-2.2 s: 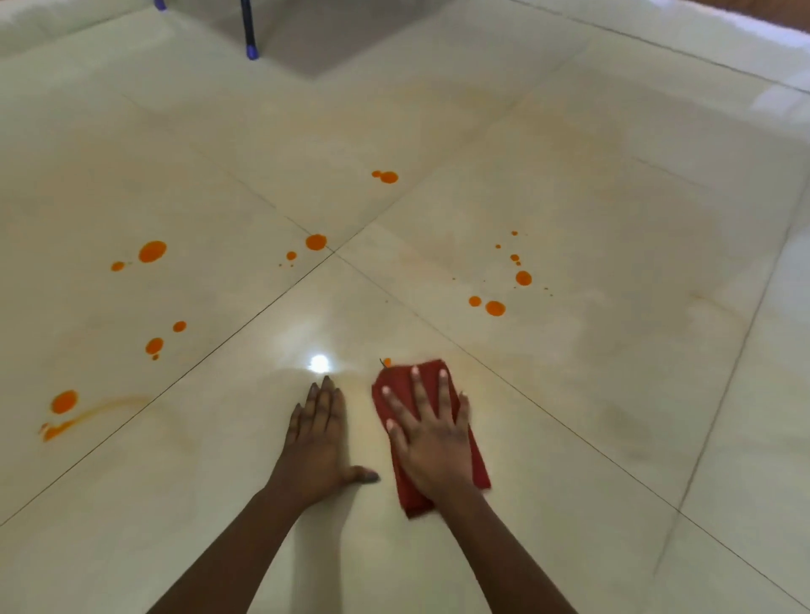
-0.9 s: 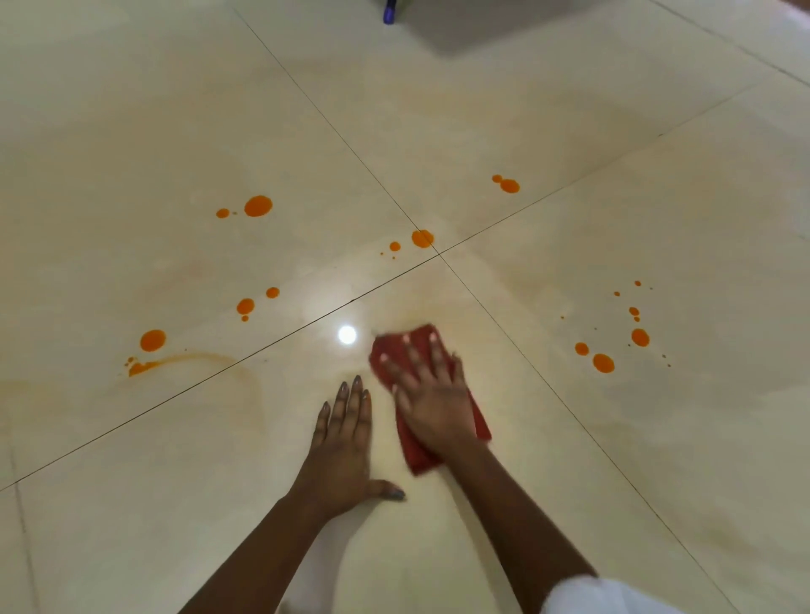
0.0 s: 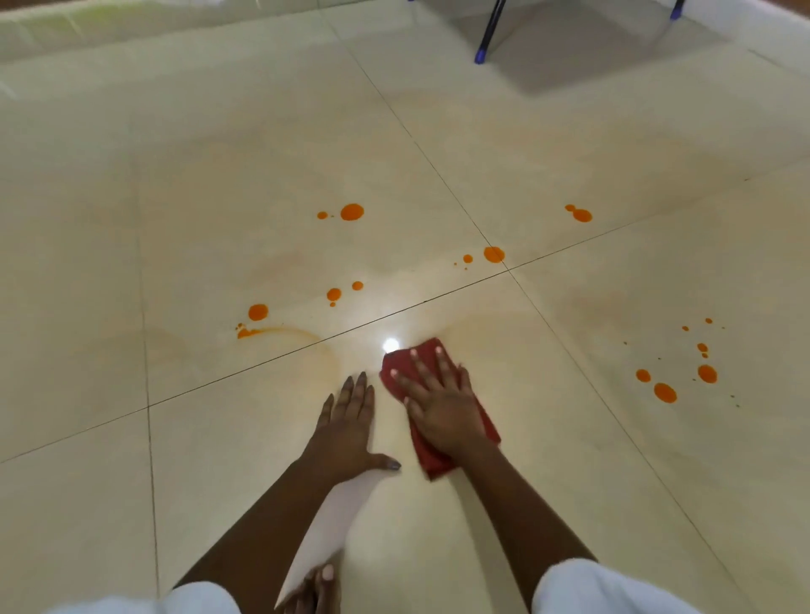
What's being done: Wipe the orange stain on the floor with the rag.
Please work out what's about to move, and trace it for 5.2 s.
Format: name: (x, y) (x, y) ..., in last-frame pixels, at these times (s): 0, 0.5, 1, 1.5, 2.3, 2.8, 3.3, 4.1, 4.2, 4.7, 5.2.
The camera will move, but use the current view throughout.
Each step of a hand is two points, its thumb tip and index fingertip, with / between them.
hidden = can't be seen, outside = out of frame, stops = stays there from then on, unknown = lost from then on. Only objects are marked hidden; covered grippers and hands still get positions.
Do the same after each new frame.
red rag: (438, 405) (432, 404) (288, 400) (239, 380) (243, 358) (238, 308) (317, 331) (342, 339) (384, 318) (366, 290) (348, 255)
left hand: (416, 459)/(371, 377) (295, 388)/(290, 343) (216, 432)/(190, 354) (215, 410)/(184, 329) (221, 410)/(183, 329) (221, 411)/(188, 329) (217, 405)/(188, 329) (284, 345)/(264, 288) (286, 328)/(272, 282) (299, 310)/(280, 252) (316, 296)/(295, 260)
right hand: (410, 394)/(397, 366) (403, 392)/(398, 357) (255, 408)/(240, 389) (199, 382)/(198, 354) (207, 356)/(211, 328) (206, 305)/(202, 286) (289, 343)/(288, 315) (314, 346)/(302, 318) (356, 324)/(345, 298) (343, 293)/(332, 269) (327, 247)/(332, 226)

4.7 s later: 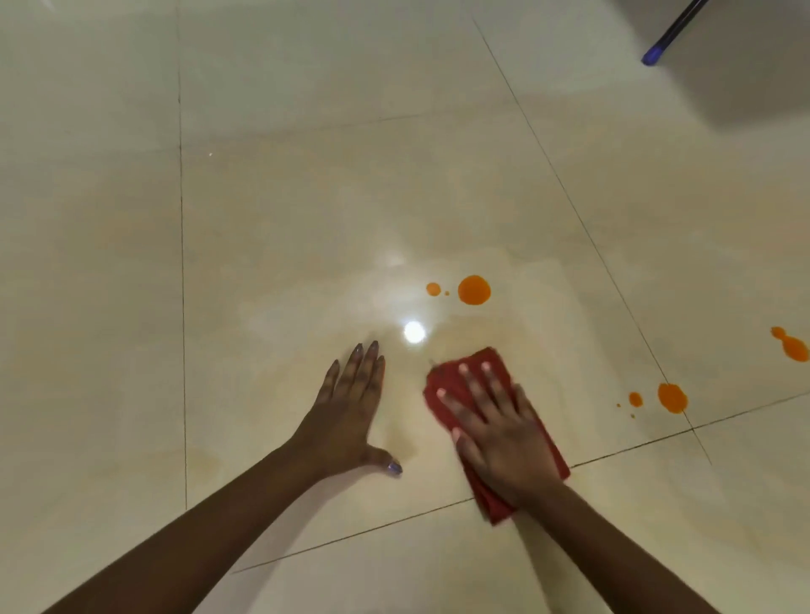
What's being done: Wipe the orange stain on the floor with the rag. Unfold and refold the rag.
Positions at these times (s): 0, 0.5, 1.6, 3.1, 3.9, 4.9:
red rag: (495, 433) (471, 368) (558, 483) (638, 511) (711, 540) outside
left hand: (407, 470)/(377, 351) (427, 437)/(389, 348) (502, 516)/(468, 375) (559, 512)/(564, 436) (646, 514)/(647, 527) (701, 527)/(626, 405)
right hand: (459, 427)/(444, 383) (442, 351)/(448, 312) (528, 457)/(549, 414) (619, 477)/(647, 448) (719, 566)/(733, 593) outside

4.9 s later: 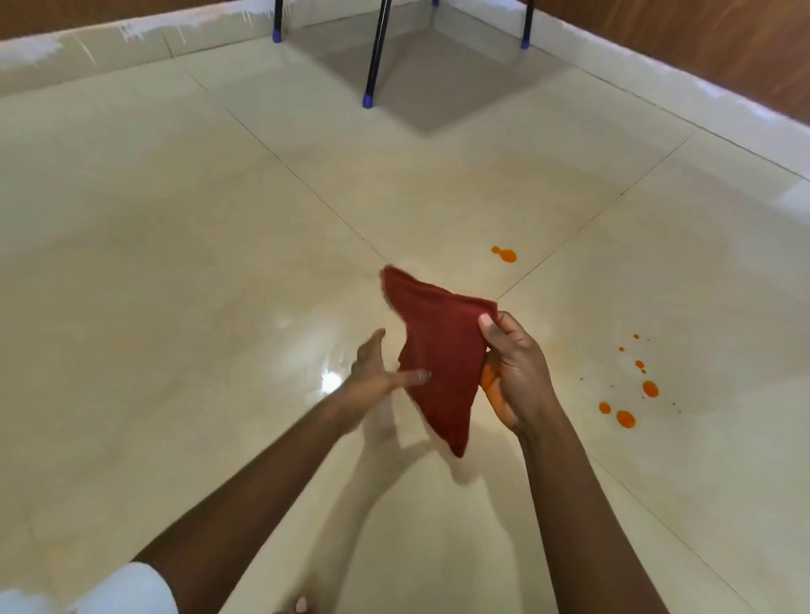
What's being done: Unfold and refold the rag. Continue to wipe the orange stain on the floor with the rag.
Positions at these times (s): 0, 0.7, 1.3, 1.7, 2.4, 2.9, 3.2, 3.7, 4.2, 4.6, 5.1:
red rag: (443, 349) (427, 384) (450, 362) (468, 349) (451, 363) (487, 334) (515, 409) (603, 476) (608, 471) (633, 467) (653, 406)
left hand: (430, 378)/(386, 331) (399, 357)/(396, 341) (439, 319)/(450, 298) (405, 331)/(423, 317) (381, 454)/(355, 369) (383, 451)/(355, 374) (410, 434)/(390, 361) (528, 452)/(506, 384) (541, 457)/(526, 372) (558, 423)/(549, 342) (558, 423)/(543, 333)
right hand: (480, 315)/(466, 313) (483, 375)/(488, 351) (495, 373)/(495, 380) (511, 391)/(511, 373) (418, 361)/(417, 335) (454, 323)/(459, 301) (482, 401)/(486, 368) (575, 454)/(589, 422) (585, 444)/(596, 426) (609, 438)/(620, 425) (630, 393)/(638, 373)

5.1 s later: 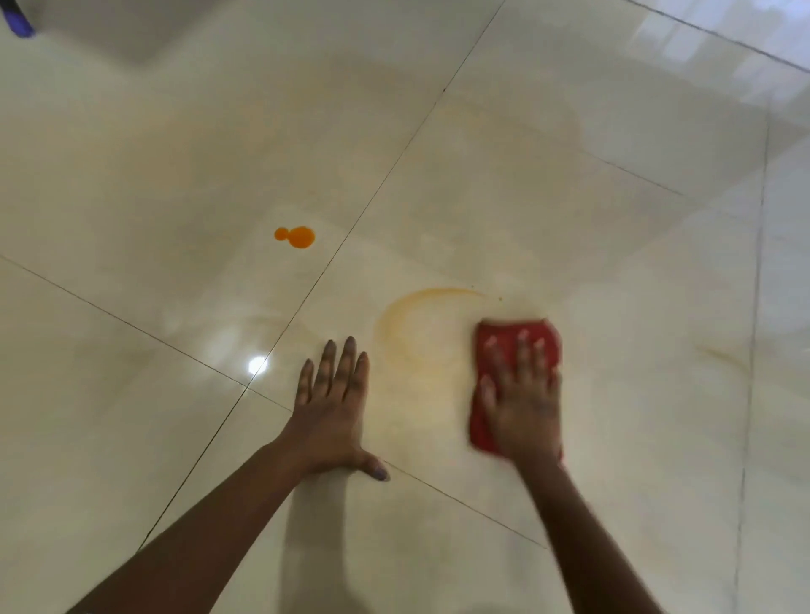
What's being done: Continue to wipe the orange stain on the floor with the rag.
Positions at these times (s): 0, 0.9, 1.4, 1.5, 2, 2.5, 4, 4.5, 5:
red rag: (516, 389) (453, 425) (447, 396) (431, 326) (360, 324) (334, 252) (304, 295) (296, 268) (434, 360)
left hand: (396, 483)/(363, 345) (341, 461)/(287, 340) (301, 458)/(256, 340) (306, 456)/(260, 341) (281, 398)/(223, 304) (283, 393)/(222, 299) (188, 380)/(101, 307) (182, 381)/(101, 305) (269, 387)/(217, 289)
right hand: (488, 383)/(496, 346) (423, 432)/(415, 387) (419, 402)/(414, 357) (399, 322)/(405, 286) (314, 315)/(332, 295) (291, 229)/(301, 200) (258, 285)/(253, 262) (249, 255)/(251, 230) (399, 342)/(392, 309)

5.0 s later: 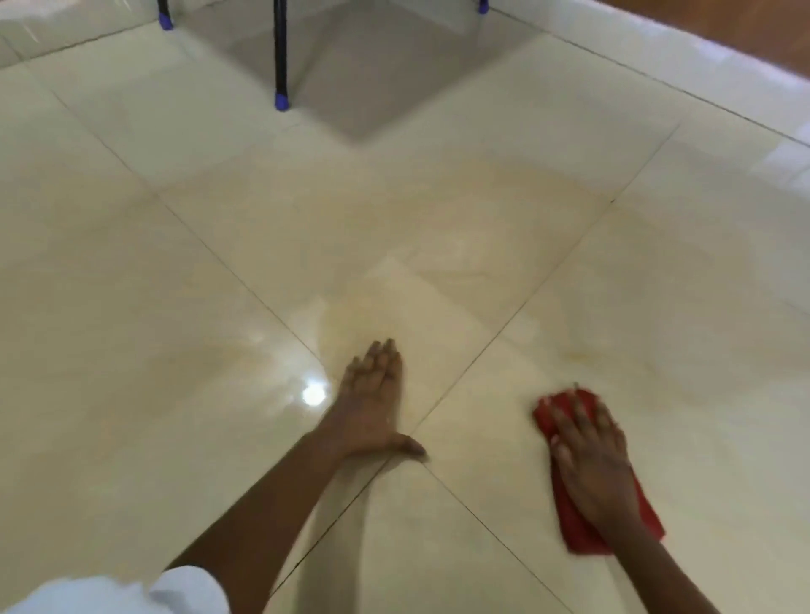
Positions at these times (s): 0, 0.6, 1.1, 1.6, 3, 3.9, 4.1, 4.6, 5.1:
red rag: (592, 471) (629, 384) (606, 338) (602, 357) outside outside outside outside outside
left hand: (437, 454)/(398, 344) (535, 479)/(483, 366) (544, 464)/(471, 395) (543, 476)/(492, 376) outside/(735, 511) (760, 595)/(783, 479) (769, 601)/(787, 480) (780, 606)/(774, 485) (742, 548)/(766, 455)
right hand: (555, 441)/(546, 402) (599, 349)/(599, 324) (576, 309)/(576, 283) (576, 325)/(568, 304) outside outside outside outside outside

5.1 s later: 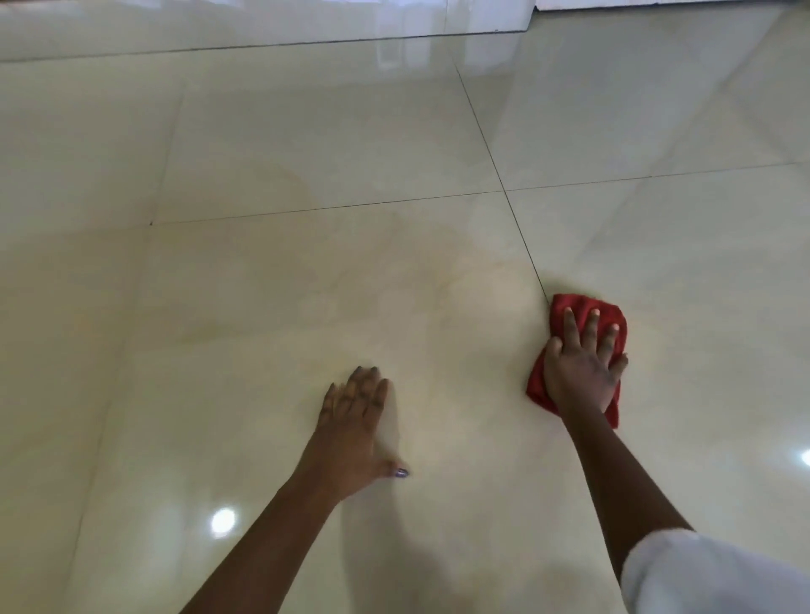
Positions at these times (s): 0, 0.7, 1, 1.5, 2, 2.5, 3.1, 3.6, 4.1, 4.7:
red rag: (580, 360) (416, 297) (400, 369) (318, 382) (429, 419) (385, 493) (387, 579) (216, 485) (135, 472) (130, 579)
left hand: (412, 464)/(384, 368) (338, 468)/(273, 371) (336, 465)/(275, 370) (333, 449)/(269, 378) (348, 534)/(299, 482) (312, 609)/(254, 505) outside/(195, 549) outside/(157, 559) outside/(24, 612) outside
right hand: (555, 340)/(571, 309) (384, 294)/(387, 262) (374, 376)/(357, 344) (289, 388)/(274, 360) (395, 423)/(389, 379) (352, 512)/(339, 461) (356, 608)/(325, 556) (174, 515)/(164, 474) (86, 501)/(73, 467) outside/(84, 595)

